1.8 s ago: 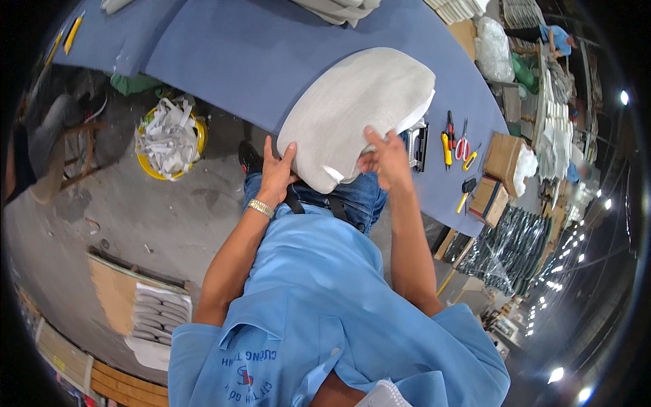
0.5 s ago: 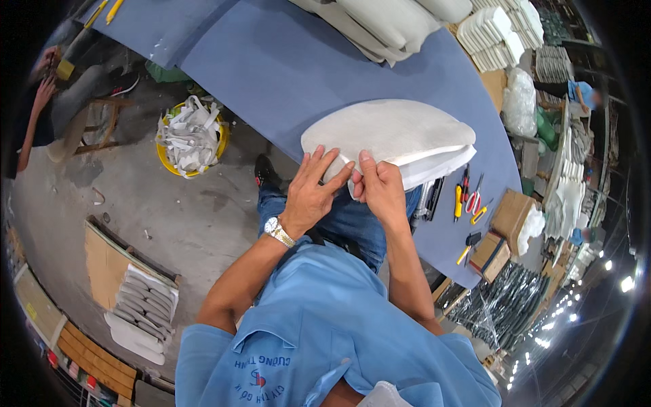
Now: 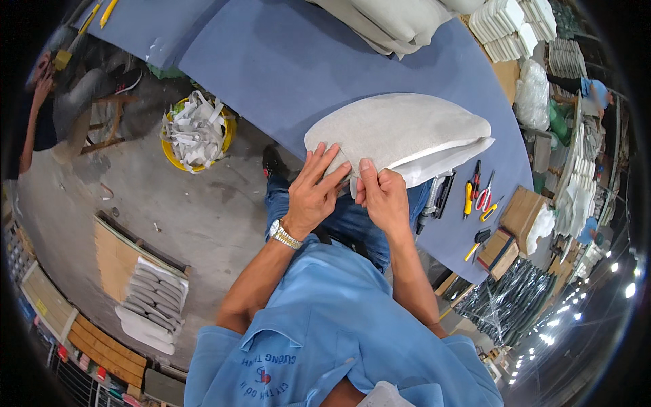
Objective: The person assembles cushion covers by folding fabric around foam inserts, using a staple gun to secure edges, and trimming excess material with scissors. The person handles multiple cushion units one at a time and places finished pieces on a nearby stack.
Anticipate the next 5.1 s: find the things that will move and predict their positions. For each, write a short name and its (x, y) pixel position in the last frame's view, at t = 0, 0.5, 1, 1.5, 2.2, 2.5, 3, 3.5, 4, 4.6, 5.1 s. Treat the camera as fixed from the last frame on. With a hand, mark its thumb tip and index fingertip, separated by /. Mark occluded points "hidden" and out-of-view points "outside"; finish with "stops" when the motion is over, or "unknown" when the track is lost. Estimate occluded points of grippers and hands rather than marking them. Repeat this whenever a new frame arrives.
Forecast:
light grey fabric-covered cushion: (397, 135) (400, 125) (394, 114) (392, 119) (402, 101) (408, 103) (404, 102) (399, 104) (405, 111) (403, 117) (400, 116)
silver pneumatic staple gun: (437, 195) (437, 195) (437, 195) (437, 195) (437, 195) (437, 195) (437, 195) (437, 195) (437, 195) (435, 183) (461, 201)
left hand: (336, 182)/(347, 163) (338, 167)/(349, 144) (325, 162)/(343, 143) (330, 168)/(342, 150) (325, 146)/(331, 117) (324, 147)/(332, 115) (312, 144)/(318, 110) (325, 140)/(313, 113) (333, 147)/(324, 114) (333, 147)/(325, 111) (341, 147)/(331, 111)
right hand: (363, 160)/(358, 192) (371, 140)/(366, 167) (356, 129)/(350, 154) (351, 142)/(351, 171) (341, 122)/(337, 143) (338, 123)/(339, 150) (325, 135)/(323, 147) (327, 138)/(317, 152) (336, 143)/(320, 157) (421, 193)/(435, 191) (461, 192)/(463, 191)

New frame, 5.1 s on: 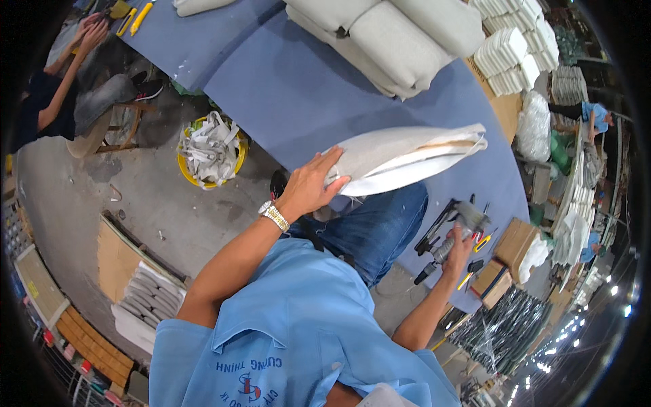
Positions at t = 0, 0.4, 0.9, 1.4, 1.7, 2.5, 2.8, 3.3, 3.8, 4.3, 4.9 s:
light grey fabric-covered cushion: (399, 157) (404, 155) (401, 156) (405, 150) (402, 152) (405, 152) (407, 151) (409, 147) (405, 145) (406, 142) (412, 149)
silver pneumatic staple gun: (453, 234) (385, 215) (365, 212) (348, 204) (350, 200) (363, 212) (363, 210) (355, 207) (347, 209) (351, 208) (333, 212)
left hand: (345, 181)/(339, 149) (346, 182)/(341, 149) (333, 188)/(342, 150) (315, 192)/(330, 145) (315, 186)/(325, 145) (327, 196)/(336, 155) (322, 191)/(343, 148) (319, 190)/(344, 145) (314, 191)/(333, 146) (320, 191)/(331, 144) (320, 195)/(329, 153)
right hand: (453, 226)/(456, 225) (369, 229)/(373, 218) (352, 228)/(360, 205) (341, 224)/(348, 195) (340, 218)/(349, 194) (348, 223)/(357, 204) (349, 223)/(357, 203) (345, 220)/(352, 201) (336, 222)/(345, 199) (341, 220)/(349, 198) (332, 234)/(340, 205)

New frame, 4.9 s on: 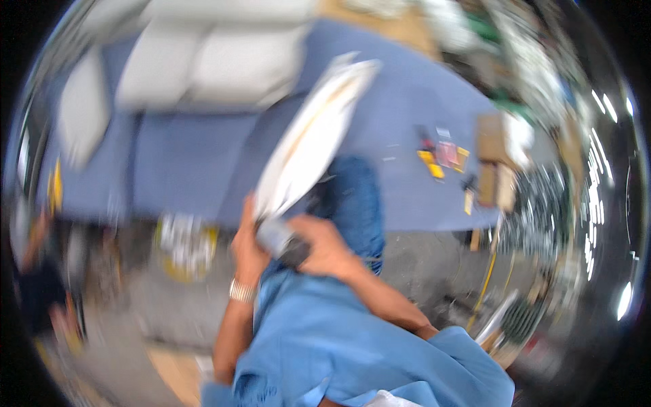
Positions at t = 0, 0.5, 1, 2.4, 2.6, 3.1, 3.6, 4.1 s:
light grey fabric-covered cushion: (313, 135) (289, 126) (327, 159) (312, 205) (321, 206) (331, 179) (336, 182) (337, 182)
silver pneumatic staple gun: (282, 241) (392, 203) (396, 184) stops
left hand: (270, 231)/(247, 196) (254, 215)/(239, 185) (295, 237)/(288, 200) (280, 252)/(273, 223) (334, 172)/(334, 151) (335, 159)/(338, 145) (345, 161)/(343, 145) (347, 162)/(339, 145)
right hand: (294, 259)/(284, 231) (376, 191)/(386, 183) (359, 95)/(364, 94) (350, 170)/(351, 169) (353, 171)/(356, 174) (346, 175)/(354, 174) (354, 175)/(360, 177) (355, 180)/(361, 188)

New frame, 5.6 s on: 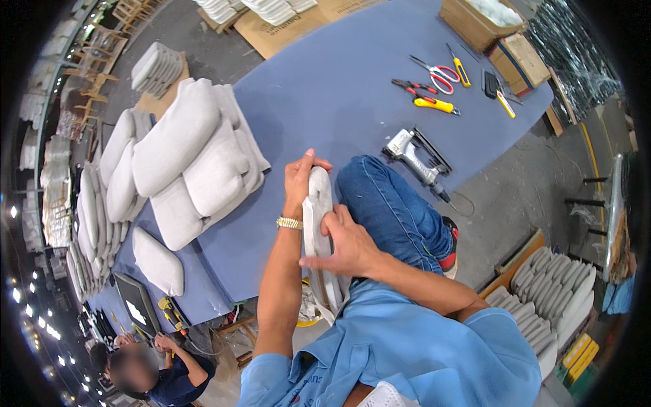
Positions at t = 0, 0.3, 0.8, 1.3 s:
light grey fabric-covered cushion: (320, 239) (265, 219) (253, 253) (239, 246)
left hand: (308, 149)/(326, 167) (186, 158)/(222, 152) (162, 242)/(189, 225) (153, 230)/(171, 203)
right hand: (310, 249)/(328, 232) (283, 239)/(278, 221) (156, 190)/(162, 192) (234, 227)/(235, 218)

